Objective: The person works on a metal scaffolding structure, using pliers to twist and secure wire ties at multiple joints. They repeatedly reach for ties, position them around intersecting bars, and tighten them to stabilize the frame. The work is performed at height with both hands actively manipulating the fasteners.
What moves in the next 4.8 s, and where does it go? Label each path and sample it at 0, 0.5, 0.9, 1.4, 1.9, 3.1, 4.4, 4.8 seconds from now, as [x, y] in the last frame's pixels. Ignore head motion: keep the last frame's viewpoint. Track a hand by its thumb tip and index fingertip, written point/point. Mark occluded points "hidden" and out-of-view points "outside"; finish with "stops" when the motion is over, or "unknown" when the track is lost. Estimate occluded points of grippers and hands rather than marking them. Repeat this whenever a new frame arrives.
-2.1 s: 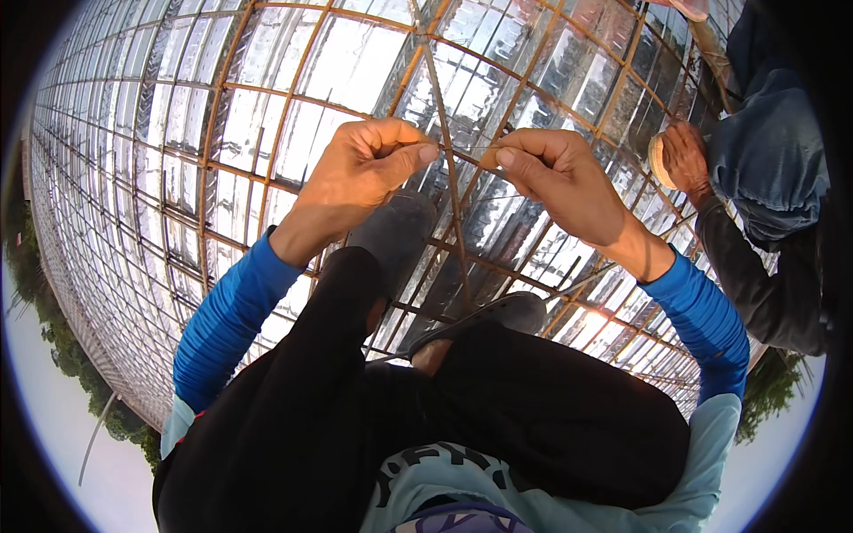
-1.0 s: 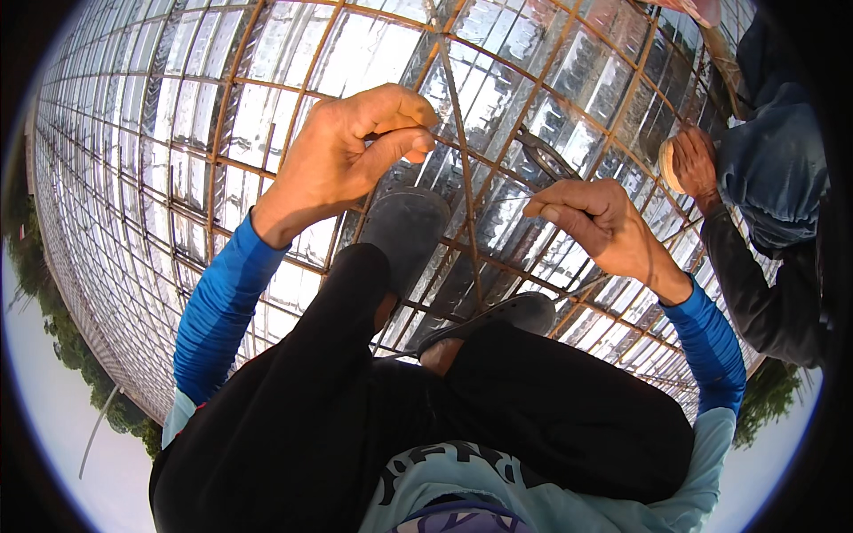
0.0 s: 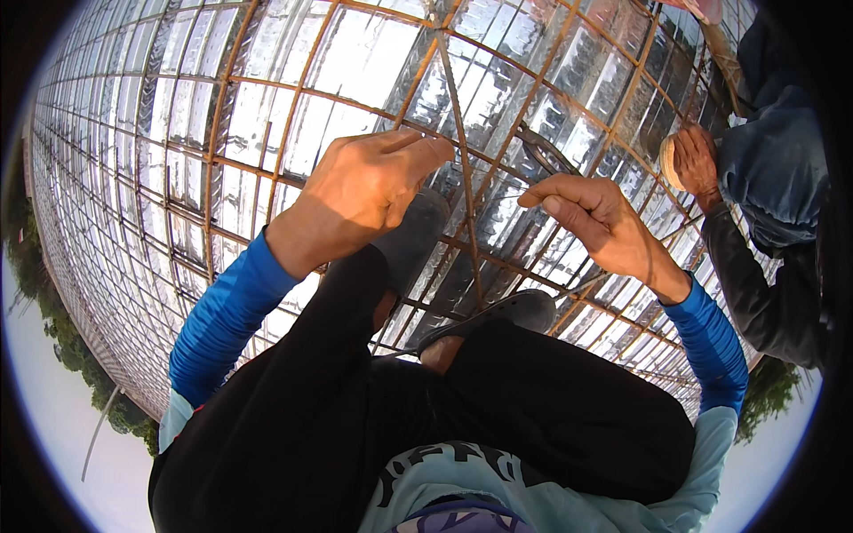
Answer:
thin metal tie wire: [485, 181] [490, 178] [493, 229] [502, 244] [507, 280] [501, 290] [507, 327] [518, 323]
left hand: [424, 171]/[442, 153] [425, 176]/[431, 171] [441, 238]/[445, 218] [458, 253]/[459, 236] [458, 287]/[459, 273] [454, 294]/[478, 280] [474, 323]/[498, 321] [487, 316]/[503, 314]
right hand: [545, 202]/[527, 205] [558, 193]/[538, 190] [543, 225]/[531, 238] [539, 234]/[526, 251] [535, 278]/[527, 293] [524, 300]/[507, 312] [519, 338]/[501, 345] [537, 336]/[530, 334]

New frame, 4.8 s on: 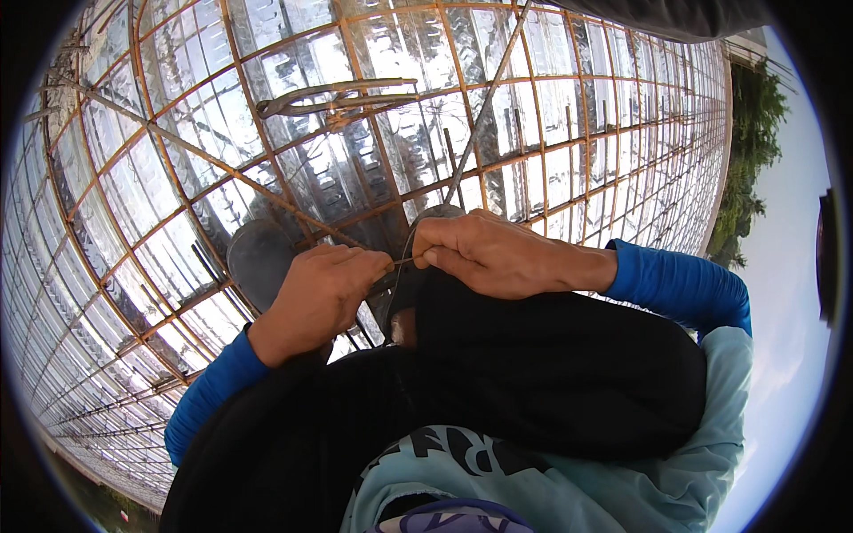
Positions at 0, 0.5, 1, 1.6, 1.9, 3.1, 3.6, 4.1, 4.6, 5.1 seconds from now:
thin metal tie wire: [403, 261] [406, 256] [402, 255] [398, 244] [401, 248] [400, 249] [389, 226] [406, 255] [415, 278] [396, 250]
left hand: [369, 280]/[383, 265] [375, 268]/[383, 255] [367, 269]/[386, 251] [369, 263]/[377, 261] [367, 265]/[376, 268] [383, 250]/[398, 251] [344, 248]/[355, 223] [369, 263]/[373, 257] [380, 272]/[385, 271] [373, 258]/[398, 229]
right hand: [428, 258]/[426, 259] [433, 249]/[435, 255] [425, 253]/[425, 260] [434, 236]/[434, 233] [444, 243]/[449, 240] [441, 263]/[427, 246] [461, 235]/[445, 222] [462, 268]/[454, 258] [455, 297]/[446, 311] [416, 266]/[410, 261]

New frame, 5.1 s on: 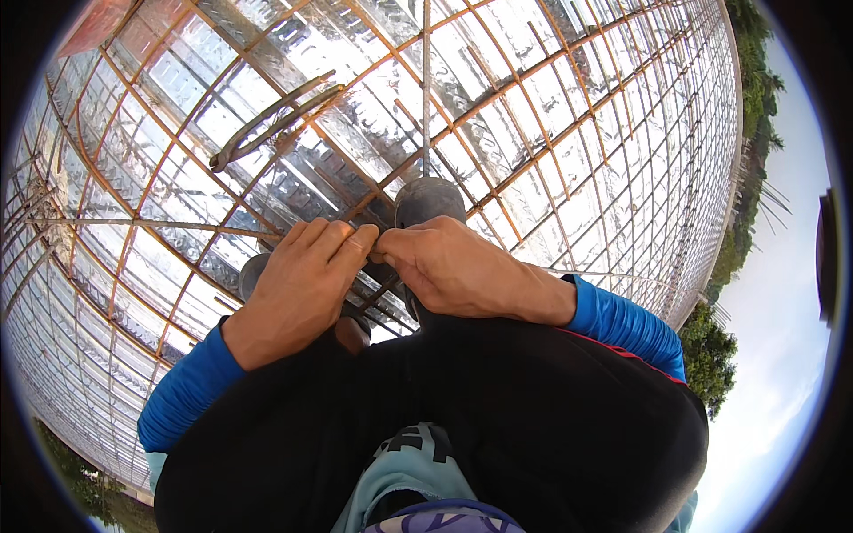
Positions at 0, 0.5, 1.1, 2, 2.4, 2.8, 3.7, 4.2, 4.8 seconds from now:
thin metal tie wire: [372, 251] [334, 217] [317, 247] [309, 256] [324, 278] [330, 313] [327, 292] [331, 292] [323, 269]
left hand: [354, 265]/[366, 229] [329, 231]/[330, 231] [301, 263]/[314, 258] [293, 279]/[294, 271] [313, 287]/[312, 282] [310, 327]/[312, 320] [299, 315]/[307, 300] [302, 316]/[311, 298] [318, 275]/[321, 288]
right hand: [396, 261]/[391, 256] [356, 245]/[362, 232] [336, 265]/[335, 262] [327, 277]/[329, 269] [347, 288]/[346, 275] [353, 312]/[342, 309] [359, 305]/[349, 295] [351, 302]/[347, 308] [353, 281]/[344, 268]

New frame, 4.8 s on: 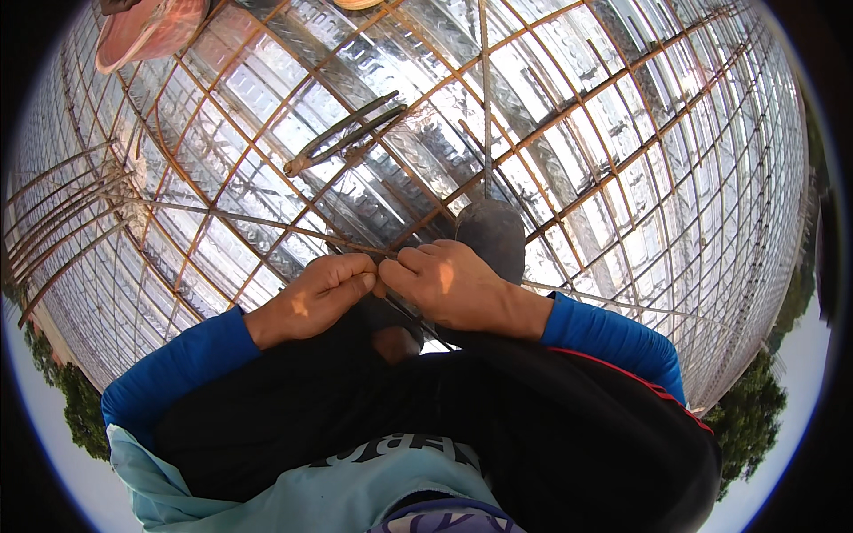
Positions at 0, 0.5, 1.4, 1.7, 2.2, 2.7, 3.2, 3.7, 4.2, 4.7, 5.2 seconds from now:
thin metal tie wire: [377, 276] [380, 280] [377, 260] [378, 277] [368, 259] [376, 273] [378, 275] [379, 272] [392, 213] [392, 213] [392, 232]
left hand: [372, 281]/[374, 293] [364, 295]/[364, 289] [364, 268]/[368, 268] [350, 284]/[363, 276] [365, 261]/[368, 282] [370, 277]/[370, 293] [360, 287]/[365, 282] [360, 286]/[363, 278] [335, 213]/[337, 176] [341, 209]/[347, 191] [345, 229]/[354, 237]
right hand: [405, 290]/[398, 278] [392, 295]/[392, 292] [400, 275]/[400, 265] [394, 283]/[395, 289] [392, 272]/[387, 250] [398, 287]/[397, 276] [385, 287]/[395, 284] [387, 278]/[394, 286] [434, 227]/[435, 236] [436, 227]/[438, 239] [431, 242]/[432, 251]

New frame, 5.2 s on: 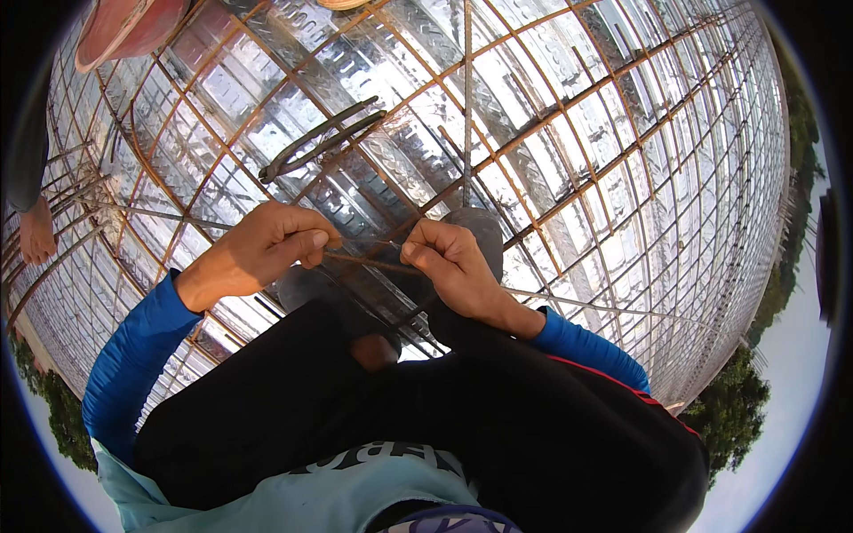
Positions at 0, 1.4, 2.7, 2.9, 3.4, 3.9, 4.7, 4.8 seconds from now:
thin metal tie wire: [371, 241] [352, 291] [344, 278] [350, 282] [341, 268] [354, 268] [334, 295] [336, 286]
left hand: [322, 238]/[331, 246] [327, 310]/[335, 294] [329, 292]/[339, 287] [326, 300]/[339, 294] [326, 279]/[340, 271] [335, 283]/[339, 286] [322, 308]/[325, 308] [325, 306]/[326, 299]
right hand: [410, 251]/[411, 260] [365, 298]/[368, 307] [368, 297]/[363, 285] [362, 296]/[360, 287] [355, 282]/[356, 276] [383, 252]/[370, 245] [344, 270]/[346, 293] [346, 263]/[347, 289]

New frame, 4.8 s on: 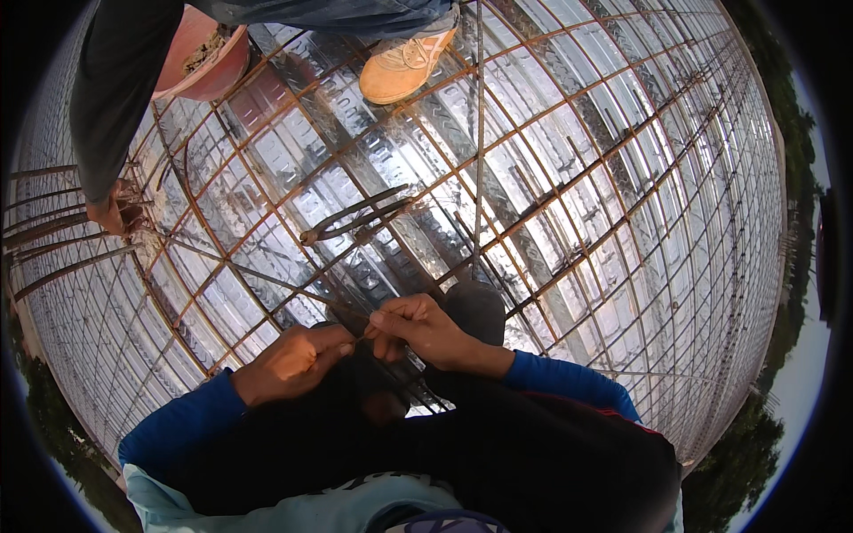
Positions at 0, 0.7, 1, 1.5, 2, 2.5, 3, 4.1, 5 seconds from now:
thin metal tie wire: [361, 337] hidden hidden hidden hidden [295, 392] [299, 417] [308, 408] [304, 410]
left hand: [350, 352]/[351, 347] [452, 230]/[439, 246] [514, 304]/[514, 316] [380, 242]/[393, 256] [302, 337]/[320, 337] [306, 400]/[323, 404] [294, 426]/[314, 430] [328, 428]/[309, 415] [319, 420]/[329, 407]
right hand: [372, 319]/[370, 341] [406, 346]/[401, 332] [412, 372]/[408, 361] [377, 364]/[375, 359] [361, 355]/[358, 352] [297, 377]/[273, 385] [303, 393]/[297, 396] [306, 402]/[316, 402] [281, 408]/[295, 407]

